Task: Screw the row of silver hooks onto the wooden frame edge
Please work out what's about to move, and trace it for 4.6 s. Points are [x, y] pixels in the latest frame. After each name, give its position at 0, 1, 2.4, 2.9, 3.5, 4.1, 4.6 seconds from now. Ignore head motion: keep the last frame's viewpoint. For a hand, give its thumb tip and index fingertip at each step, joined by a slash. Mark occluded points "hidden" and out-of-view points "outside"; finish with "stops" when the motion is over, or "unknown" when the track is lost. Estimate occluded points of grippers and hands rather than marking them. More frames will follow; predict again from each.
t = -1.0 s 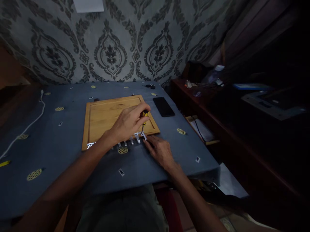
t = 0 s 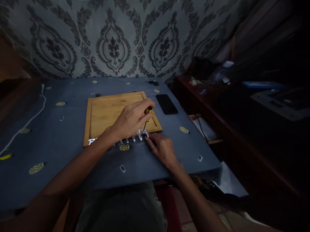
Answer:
left hand: [151, 113]/[153, 110] [155, 114]/[156, 112] [151, 111]/[157, 109] [151, 112]/[157, 110] [153, 115]/[160, 114] [156, 116]/[159, 113] [152, 113]/[157, 110]

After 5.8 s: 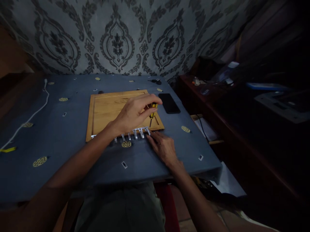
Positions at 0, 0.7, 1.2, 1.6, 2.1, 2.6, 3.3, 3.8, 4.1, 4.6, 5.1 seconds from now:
left hand: [155, 108]/[160, 106] [155, 111]/[161, 111] [158, 112]/[162, 109] [155, 111]/[158, 109] [156, 109]/[159, 106] [157, 111]/[157, 109] [155, 112]/[157, 110] [156, 111]/[158, 111] [156, 111]/[156, 112] [155, 111]/[159, 112] [158, 111]/[159, 112]

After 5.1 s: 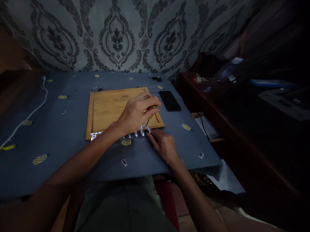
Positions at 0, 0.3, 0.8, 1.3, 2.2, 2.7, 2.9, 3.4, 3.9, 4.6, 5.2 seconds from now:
left hand: [159, 108]/[159, 109] [157, 108]/[161, 107] [157, 106]/[159, 106] [157, 107]/[159, 106] [160, 111]/[160, 108] [155, 108]/[161, 108] [156, 109]/[161, 110] [156, 110]/[161, 110] [153, 103]/[157, 101] [155, 109]/[158, 109] [157, 109]/[160, 107]

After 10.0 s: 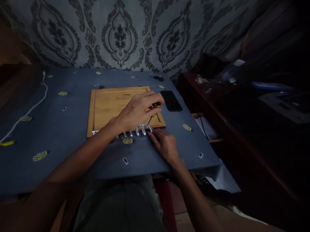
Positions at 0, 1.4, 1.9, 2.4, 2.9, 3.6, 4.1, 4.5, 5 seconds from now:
left hand: [159, 107]/[162, 108] [159, 106]/[160, 106] [159, 109]/[165, 109] [163, 109]/[164, 109] [160, 108]/[164, 107] [157, 107]/[163, 107] [157, 106]/[162, 105] stops

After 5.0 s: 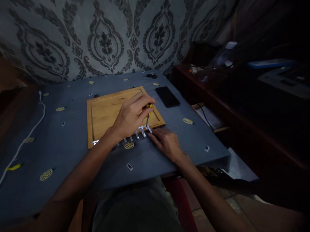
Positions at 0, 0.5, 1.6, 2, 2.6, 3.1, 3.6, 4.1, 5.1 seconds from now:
yellow and black screwdriver: [150, 113] [150, 114] [150, 115] [149, 116] [148, 114] [148, 115] [149, 114] [150, 116] [146, 108]
left hand: [150, 107]/[155, 105] [150, 108]/[156, 107] [157, 109]/[159, 109] [153, 110]/[157, 108] [152, 106]/[153, 106] [151, 107]/[154, 108] [152, 108]/[153, 106] [151, 109]/[157, 109] [148, 101]/[152, 100]

